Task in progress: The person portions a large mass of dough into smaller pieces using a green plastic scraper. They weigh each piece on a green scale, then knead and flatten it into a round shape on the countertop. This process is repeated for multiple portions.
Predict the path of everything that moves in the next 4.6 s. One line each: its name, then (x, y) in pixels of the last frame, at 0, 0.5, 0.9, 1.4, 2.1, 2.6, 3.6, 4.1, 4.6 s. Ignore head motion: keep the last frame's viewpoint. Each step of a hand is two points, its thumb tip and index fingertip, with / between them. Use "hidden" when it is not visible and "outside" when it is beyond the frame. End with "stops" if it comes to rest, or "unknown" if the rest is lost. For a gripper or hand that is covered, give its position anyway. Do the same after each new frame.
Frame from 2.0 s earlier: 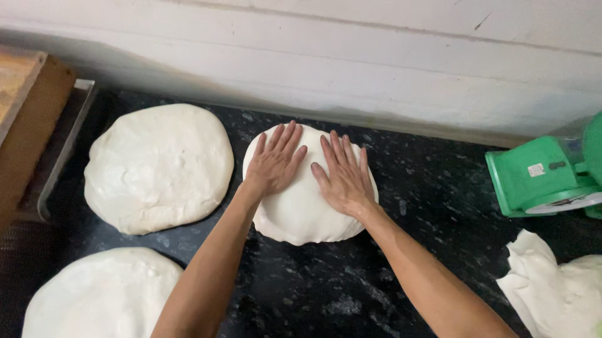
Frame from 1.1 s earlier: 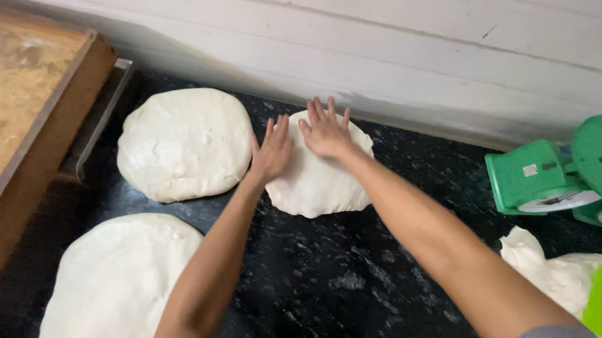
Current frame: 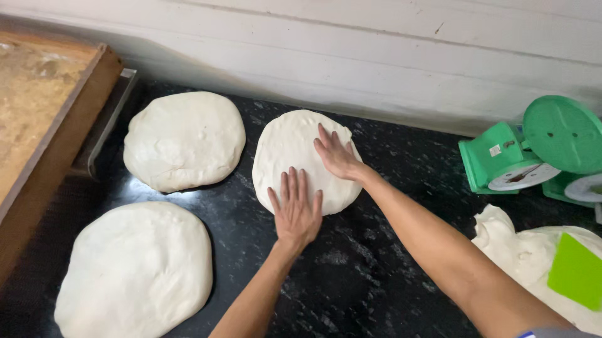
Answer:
flat round of white dough: (305, 162) (305, 172) (309, 162) (310, 162) (312, 168) (317, 173) (300, 163) (298, 154) (308, 160)
left hand: (324, 196)/(307, 170) (362, 224)/(352, 190) (290, 114)/(269, 111) (282, 113)/(277, 120) (281, 155)/(262, 134) (280, 163)/(268, 141) (333, 196)/(323, 169) (363, 199)/(356, 168) (306, 167)/(290, 145)
right hand: (311, 146)/(319, 125) (309, 141)/(321, 118) (311, 114)/(321, 97) (308, 107)/(314, 114) (274, 129)/(284, 106) (284, 147)/(298, 120) (306, 143)/(309, 119) (313, 124)/(315, 105) (328, 147)/(336, 127)

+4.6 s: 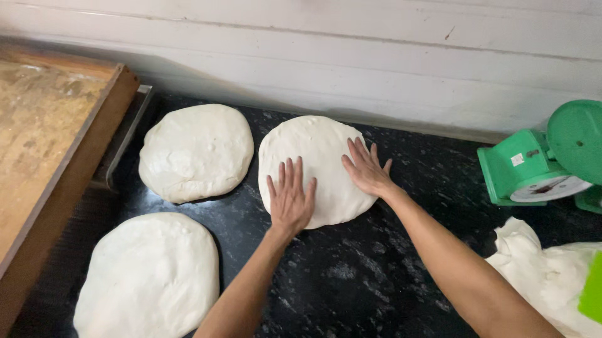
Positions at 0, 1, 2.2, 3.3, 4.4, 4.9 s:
flat round of white dough: (316, 171) (336, 185) stops
green plastic dough scraper: (593, 287) (593, 287) outside (566, 301) outside (548, 307)
left hand: (314, 181)/(297, 158) (363, 179)/(357, 153) outside/(526, 315) (547, 320)/(501, 293) outside/(579, 311) outside
right hand: (336, 159)/(345, 137) (452, 222)/(470, 202) outside (583, 316)/(573, 295) outside (569, 333)/(555, 316)

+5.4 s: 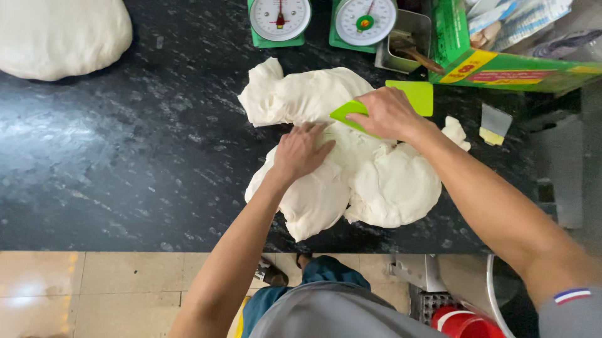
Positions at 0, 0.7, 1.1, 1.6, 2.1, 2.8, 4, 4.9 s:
green plastic dough scraper: (353, 115) (310, 148) (388, 182) (383, 185) (399, 188) (307, 163) (342, 164) (359, 174)
large lump of white dough: (303, 188) (311, 212) (309, 200) (309, 200) (309, 200) (289, 210) (291, 209) (289, 219)
left hand: (328, 141)/(320, 122) (294, 202)/(284, 176) (302, 141)/(302, 126) (297, 136)/(309, 104) (333, 156)/(345, 129) (295, 167)/(284, 167) (293, 160)/(292, 158) (302, 167)/(306, 161)
right hand: (349, 118)/(355, 112) (314, 145)/(321, 144) (391, 167)/(395, 164) (384, 172)/(388, 169) (399, 175)/(405, 169) (307, 166)/(310, 160) (339, 153)/(352, 141) (324, 152)/(329, 150)

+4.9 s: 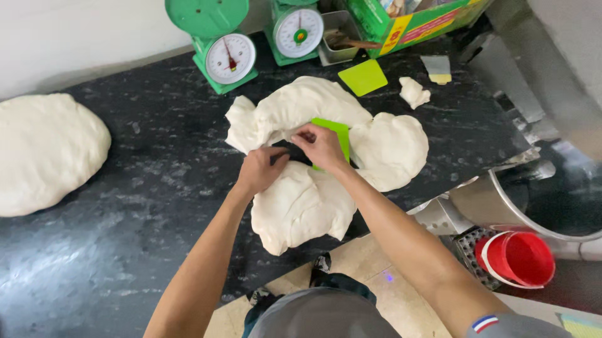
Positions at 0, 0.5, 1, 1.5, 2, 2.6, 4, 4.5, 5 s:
green plastic dough scraper: (334, 140) (334, 144) (330, 135) (366, 154) (276, 161) (298, 172) (284, 154) stops
large lump of white dough: (299, 207) (307, 209) (308, 200) (300, 192) (264, 206) (259, 199) (233, 195) (221, 190) (216, 200)
left hand: (286, 158)/(287, 152) (309, 155)/(304, 150) (316, 155)/(307, 159) (322, 160)/(320, 152) (266, 168)/(257, 156) (258, 167)/(251, 156) (179, 168)/(191, 156) (173, 172)/(193, 158) (185, 162)/(206, 158)
right hand: (297, 138)/(300, 134) (370, 71)/(373, 61) (333, 136)/(350, 129) (370, 155)/(376, 145) (283, 172)/(283, 161) (298, 182)/(301, 173) (261, 212)/(290, 191) (244, 150)/(236, 157) (239, 179)/(251, 160)

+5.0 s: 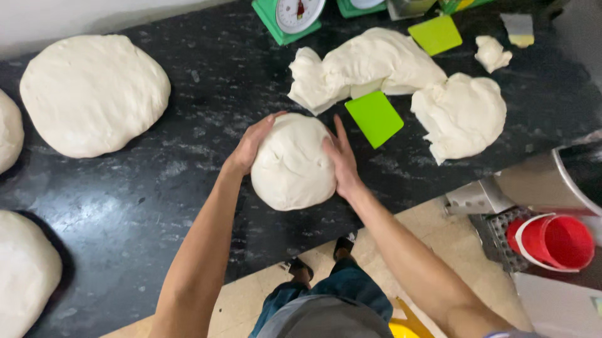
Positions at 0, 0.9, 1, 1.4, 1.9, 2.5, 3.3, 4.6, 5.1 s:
green plastic dough scraper: (374, 118) (374, 118) (374, 118) (374, 118) (374, 118) (387, 126) (546, 67) (474, 125) (505, 126)
large lump of white dough: (293, 161) (312, 126) (317, 83) outside outside outside outside hidden hidden
small piece of white dough: (492, 54) (492, 54) (492, 54) (492, 54) (492, 54) (492, 54) (497, 46) (460, 149) (457, 172)
left hand: (274, 119)/(287, 117) (280, 98)/(272, 81) (285, 45)/(273, 29) outside outside (343, 111)/(330, 99) (488, 65)/(473, 33) (450, 159)/(431, 130) (448, 183)/(424, 153)
right hand: (326, 141)/(331, 124) (345, 88)/(318, 89) (355, 41)/(325, 42) outside outside (368, 136)/(395, 103) (527, 69)/(526, 67) (451, 128)/(452, 122) (470, 128)/(467, 118)

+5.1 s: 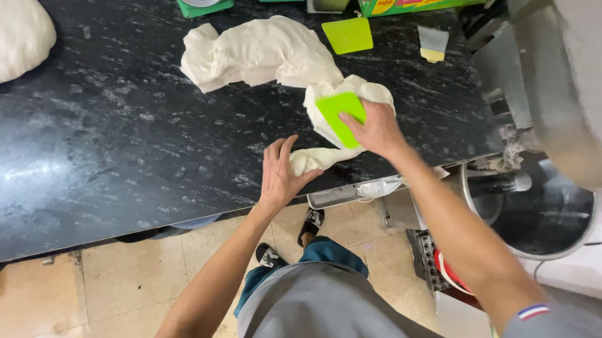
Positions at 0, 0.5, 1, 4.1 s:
green plastic dough scraper: (342, 117) (312, 155) (262, 135) (244, 117)
small piece of white dough: (305, 161) (298, 161) (248, 151) hidden
left hand: (318, 176)/(297, 142) (313, 172)/(293, 141) (268, 158)/(240, 130) unknown
right hand: (338, 121)/(342, 112) (311, 148)/(310, 141) (262, 132)/(262, 125) (269, 82)/(266, 77)

